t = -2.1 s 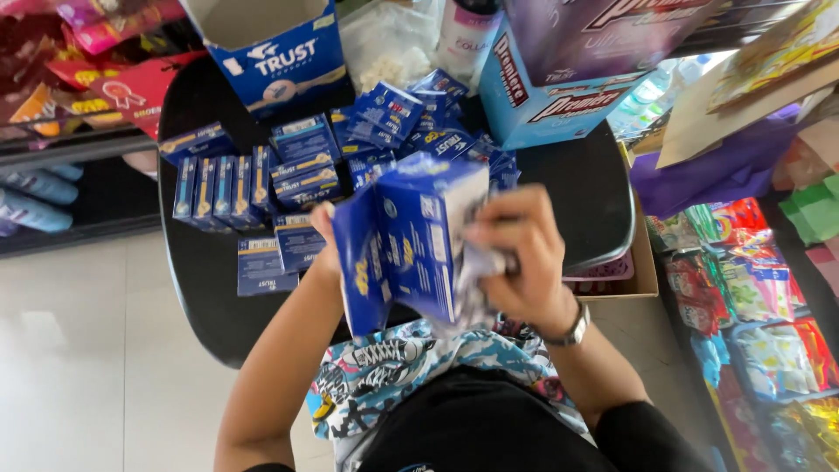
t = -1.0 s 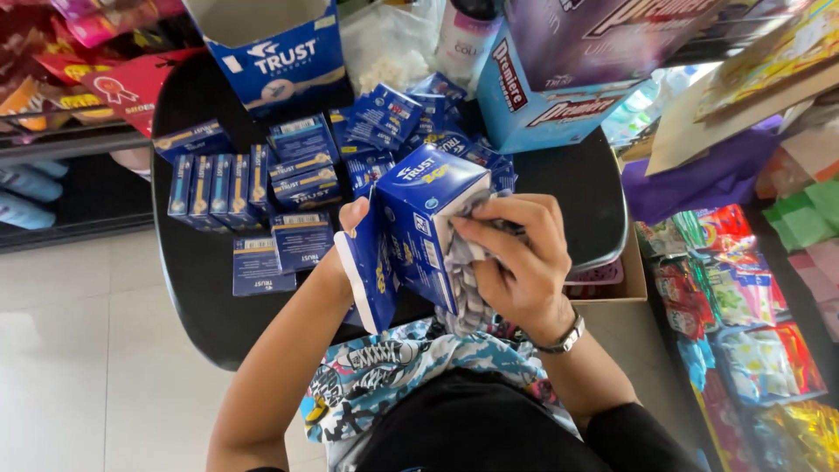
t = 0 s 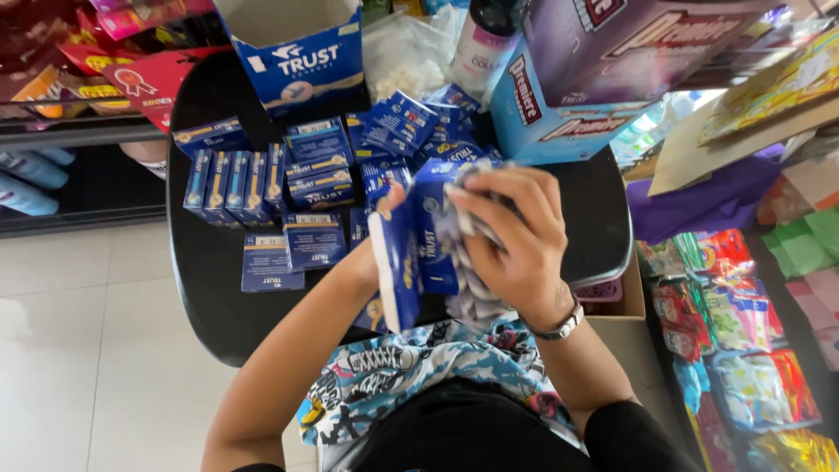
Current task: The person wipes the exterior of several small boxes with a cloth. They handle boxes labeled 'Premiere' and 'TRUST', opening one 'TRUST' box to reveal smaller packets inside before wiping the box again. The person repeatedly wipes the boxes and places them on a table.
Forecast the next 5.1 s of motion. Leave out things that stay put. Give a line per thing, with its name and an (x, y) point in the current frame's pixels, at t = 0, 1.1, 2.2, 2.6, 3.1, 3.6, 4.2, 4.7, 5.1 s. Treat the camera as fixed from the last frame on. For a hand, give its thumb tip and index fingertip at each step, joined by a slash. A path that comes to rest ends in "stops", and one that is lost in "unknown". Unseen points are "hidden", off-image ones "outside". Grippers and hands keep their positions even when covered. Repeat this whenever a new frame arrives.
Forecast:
small blue TRUST 2Go carton with flip lid: (422, 239) (431, 235) (444, 231) (427, 221) (531, 211) (617, 182) (650, 207) (619, 214) (608, 212)
purple and white striped cloth: (469, 256) (457, 227) (516, 188) (493, 265) (646, 251) (652, 241) (635, 272) (720, 246) (688, 300)
left hand: (391, 176)/(471, 181) (458, 273)/(476, 218) (452, 299)/(465, 248) (416, 262)/(431, 216) (537, 249)/(531, 213) (675, 217)/(651, 207) (686, 214)/(619, 190) (587, 202)/(571, 161) (601, 156)/(604, 147)
right hand: (474, 221)/(460, 191) (462, 209)/(455, 166) (533, 123)/(463, 126) (549, 227)/(508, 212) (721, 233)/(687, 212) (674, 237)/(670, 222) (675, 268)/(651, 252) (716, 212)/(712, 161) (680, 279)/(698, 267)

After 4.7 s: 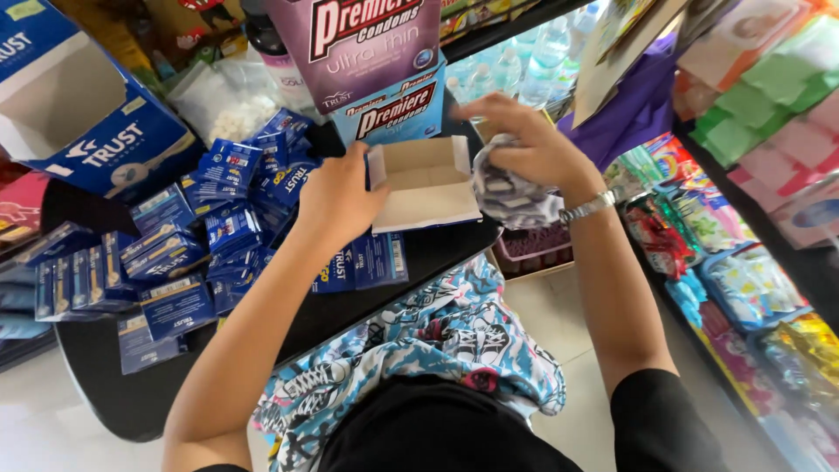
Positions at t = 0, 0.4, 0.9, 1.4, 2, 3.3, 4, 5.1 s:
small blue TRUST 2Go carton with flip lid: (422, 186) (427, 183) (448, 197) (442, 173) (440, 169) (331, 134) stops
purple and white striped cloth: (511, 187) (498, 254) (423, 293) (422, 291) (410, 281) (253, 203) (192, 214) (150, 174)
blue TRUST 2Go packet: hidden hidden hidden hidden hidden (205, 211) (171, 194) (189, 152)
left hand: (387, 186)/(359, 151) (393, 132)/(396, 120) (507, 164)/(497, 157) (548, 183)/(510, 178) (483, 166)/(479, 138) (223, 220)/(213, 202) (184, 188)/(155, 173) (96, 215)/(113, 171)
right hand: (496, 154)/(461, 106) (488, 234)/(492, 219) (414, 282)/(399, 249) (407, 258)/(406, 232) (394, 238)/(389, 210) (223, 131)/(229, 136) (166, 156)/(156, 157) (211, 174)/(207, 146)

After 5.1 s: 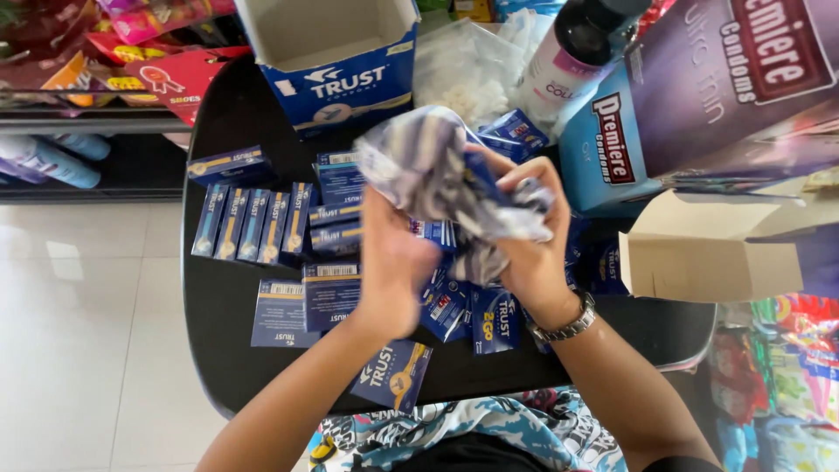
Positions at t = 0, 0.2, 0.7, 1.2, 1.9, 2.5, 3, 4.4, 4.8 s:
purple and white striped cloth: (439, 181) (452, 199) (485, 208) (489, 220) (482, 185) (451, 189) (427, 197) (428, 227) (424, 209)
blue TRUST 2Go packet: (488, 173) (481, 186) (481, 169) (480, 153) (549, 115) (434, 238) (563, 164) (429, 219) (451, 191)
left hand: (386, 218)/(384, 150) (495, 259)/(430, 180) (496, 252)/(455, 170) (483, 256)/(484, 218) (389, 172)/(386, 139) (464, 221)/(480, 201) (335, 165)/(437, 138) (395, 176)/(451, 161) (380, 168)/(444, 155)
right hand: (498, 209)/(515, 178) (496, 240)/(479, 193) (525, 173)/(461, 157) (526, 170)/(481, 140) (597, 138)/(585, 91) (454, 253)/(451, 222) (578, 153)/(555, 109) (416, 256)/(411, 141) (429, 193)/(446, 105)

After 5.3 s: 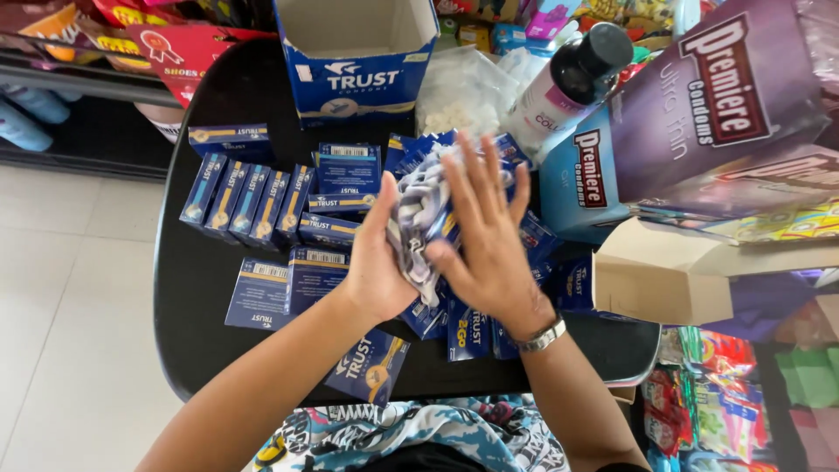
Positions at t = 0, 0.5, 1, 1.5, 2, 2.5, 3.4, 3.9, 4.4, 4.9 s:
small blue TRUST 2Go carton with flip lid: (645, 278) (645, 278) (645, 278) (645, 278) (645, 278) (645, 278) (644, 296) (637, 293) (626, 302) (618, 310)
purple and white striped cloth: (422, 223) (432, 205) (485, 233) (471, 229) (451, 246) (465, 266) (464, 248) stops
blue TRUST 2Go packet: (451, 229) (459, 221) (494, 226) (532, 231) (573, 237) (727, 321) (675, 312) (653, 301) (641, 301) (648, 289)
left hand: (382, 178)/(445, 174) (397, 188)/(449, 176) (482, 306)/(507, 278) (487, 310)/(518, 266) (447, 274)/(443, 237) (480, 299)/(470, 269) (483, 287)/(475, 264) stops
right hand: (432, 234)/(459, 148) (433, 243)/(491, 151) (614, 184)/(465, 159) (582, 196)/(475, 173) (616, 256)/(552, 204) (738, 325)/(756, 277) (676, 308)/(695, 283) (650, 305)/(677, 310) (638, 304)/(666, 314) (637, 299)/(660, 302)

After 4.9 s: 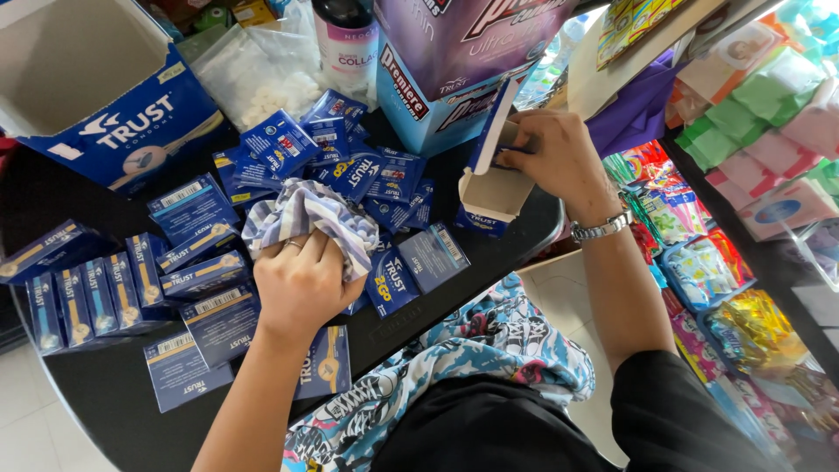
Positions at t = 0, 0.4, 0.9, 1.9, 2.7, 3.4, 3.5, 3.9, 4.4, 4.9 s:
small blue TRUST 2Go carton with flip lid: (496, 177) (481, 197) (472, 192) (478, 188) (482, 188) (492, 199) (499, 200) (509, 207) (520, 206) (525, 212)
purple and white striped cloth: (312, 223) (311, 226) (312, 225) (317, 225) (321, 225) (326, 225) (323, 227) (334, 225) (340, 222) (414, 231)
blue TRUST 2Go packet: (509, 142) (485, 171) (480, 160) hidden hidden hidden hidden (551, 188) (551, 188) (557, 186)
left hand: (355, 246)/(333, 232) (385, 249)/(345, 242) (385, 251)/(344, 245) (387, 252)/(352, 242) (386, 249)/(355, 242) (387, 248)/(356, 241) (388, 249)/(358, 245) (395, 248)/(362, 245) (418, 265)/(370, 247) (487, 252)/(421, 232)
right hand: (502, 158)/(522, 146) (477, 179)/(496, 164) (467, 158)/(473, 145) (483, 148)/(474, 110) (477, 152)/(486, 139) (511, 182)/(510, 139) (519, 165)/(525, 122) (475, 164)/(494, 138) (531, 158)/(548, 152) (540, 201)/(556, 179)

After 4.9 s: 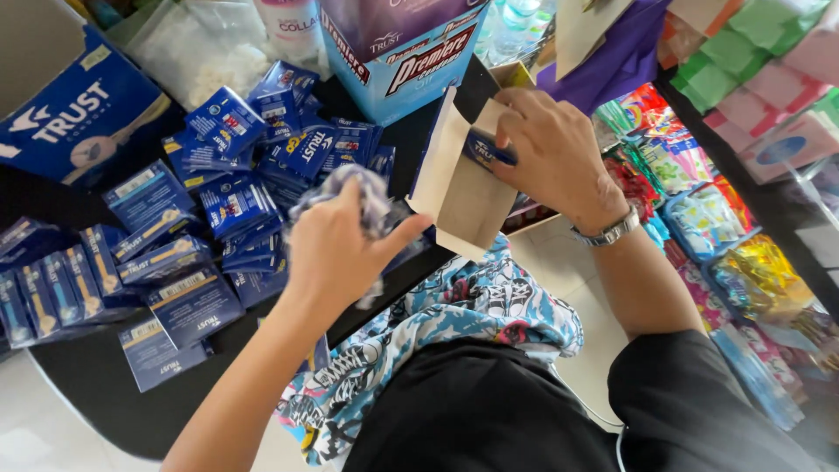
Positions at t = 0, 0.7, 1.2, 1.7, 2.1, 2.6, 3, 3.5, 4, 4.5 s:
small blue TRUST 2Go carton with flip lid: (469, 181) (472, 189) (463, 191) (456, 194) (450, 194) (432, 174) (440, 179) (446, 173) (455, 166) (436, 152)
purple and white striped cloth: (351, 210) (376, 187) (378, 197) (374, 199) (371, 202) (342, 210) (261, 231) (196, 235) (227, 216) (236, 202)
blue TRUST 2Go packet: (488, 151) (452, 214) (439, 209) (437, 210) (436, 211) (435, 212) (435, 212) (435, 195) (436, 178) (437, 163)
left hand: (428, 226)/(364, 210) (411, 201)/(390, 187) (409, 222)/(396, 208) (404, 229)/(396, 212) (403, 230)/(395, 209) (371, 198)/(350, 173) (272, 230)/(280, 202) (123, 175)/(127, 177) (282, 229)/(225, 207) (282, 215)/(232, 197)
right hand: (493, 167)/(506, 141) (491, 219)/(469, 209) (492, 216)/(478, 212) (454, 203)/(453, 194) (436, 201)/(440, 172) (470, 213)/(479, 196) (458, 203)/(462, 192) (443, 200)/(463, 185) (453, 160)/(460, 150) (447, 123)/(457, 121)

